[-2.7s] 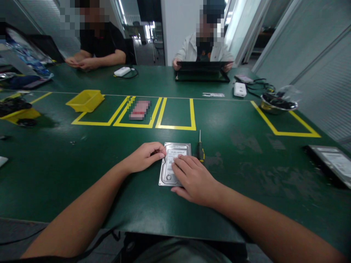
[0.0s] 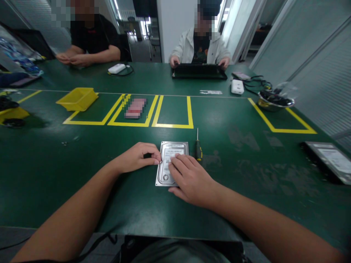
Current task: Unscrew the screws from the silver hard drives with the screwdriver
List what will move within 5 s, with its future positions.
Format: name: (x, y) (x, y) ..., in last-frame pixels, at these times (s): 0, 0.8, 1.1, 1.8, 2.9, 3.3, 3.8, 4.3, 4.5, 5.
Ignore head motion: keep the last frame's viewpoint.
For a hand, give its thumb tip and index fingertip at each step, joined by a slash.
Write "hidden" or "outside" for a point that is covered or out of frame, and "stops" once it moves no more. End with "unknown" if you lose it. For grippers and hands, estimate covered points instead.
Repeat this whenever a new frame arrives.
black and yellow screwdriver: (198, 147) (198, 147) (198, 147) (197, 142) (200, 129) (170, 130) (159, 141) stops
right hand: (170, 191)/(168, 166) (170, 191)/(168, 166) (170, 191)/(168, 166) (196, 149)/(197, 148) (201, 123)/(204, 118) (168, 127)/(171, 118) (157, 138)/(158, 133) stops

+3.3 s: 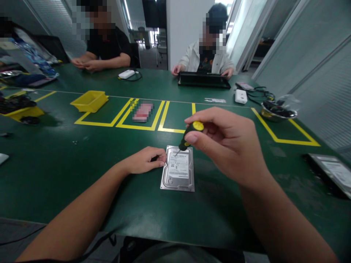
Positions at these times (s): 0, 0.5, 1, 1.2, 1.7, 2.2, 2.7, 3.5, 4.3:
black and yellow screwdriver: (188, 138) (172, 146) (171, 146) (171, 146) (170, 147) (168, 148) (167, 149) (164, 152) (162, 150)
right hand: (185, 135)/(186, 126) (170, 143)/(169, 138) (169, 143)/(169, 138) (169, 143)/(169, 138) (168, 144)/(168, 138) (169, 149)/(165, 139) (167, 150)/(164, 144) (166, 146)/(161, 149) (169, 146)/(156, 144)

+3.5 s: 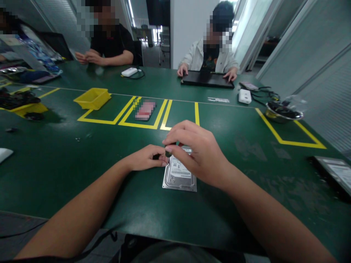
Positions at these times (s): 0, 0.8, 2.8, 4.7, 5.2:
black and yellow screwdriver: (168, 151) (166, 149) (168, 149) (171, 144) (167, 151)
right hand: (170, 145)/(165, 147) (173, 145)/(160, 142) (172, 144)/(162, 145) (161, 143)/(170, 140) (175, 143)/(159, 145)

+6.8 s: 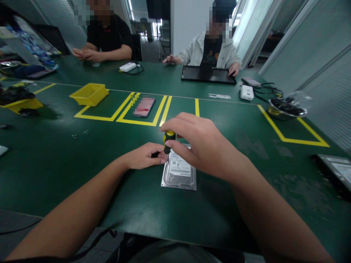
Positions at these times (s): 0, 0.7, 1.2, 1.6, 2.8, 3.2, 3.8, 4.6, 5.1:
black and yellow screwdriver: (168, 144) (166, 141) (164, 144) (165, 144) (166, 142) (174, 136) (240, 145) (210, 145) (206, 142)
right hand: (173, 141)/(163, 135) (159, 143)/(163, 138) (156, 148)/(164, 143) (149, 144)/(167, 138) (153, 143)/(165, 135) (162, 136)/(172, 130) (230, 157)/(242, 140) (207, 149)/(215, 150) (203, 149)/(209, 147)

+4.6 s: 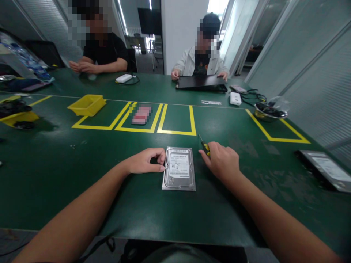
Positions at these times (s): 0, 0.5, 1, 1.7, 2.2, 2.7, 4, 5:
left hand: (165, 170)/(161, 165) (166, 169)/(161, 164) (166, 167)/(162, 164) (165, 159)/(162, 159) (101, 142)/(94, 135) (70, 147)/(67, 148) unknown
right hand: (203, 151)/(209, 151) (199, 151)/(204, 149) (205, 161)/(205, 163) (203, 164)/(204, 165) (200, 167)/(201, 169) stops

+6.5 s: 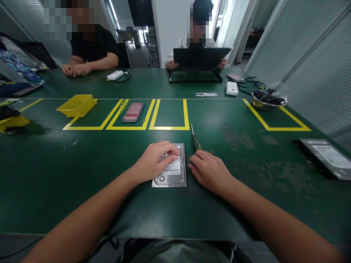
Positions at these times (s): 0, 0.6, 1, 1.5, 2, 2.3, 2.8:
small silver screw: (179, 157) (186, 162) stops
left hand: (177, 157)/(179, 157) (185, 160)/(186, 162) stops

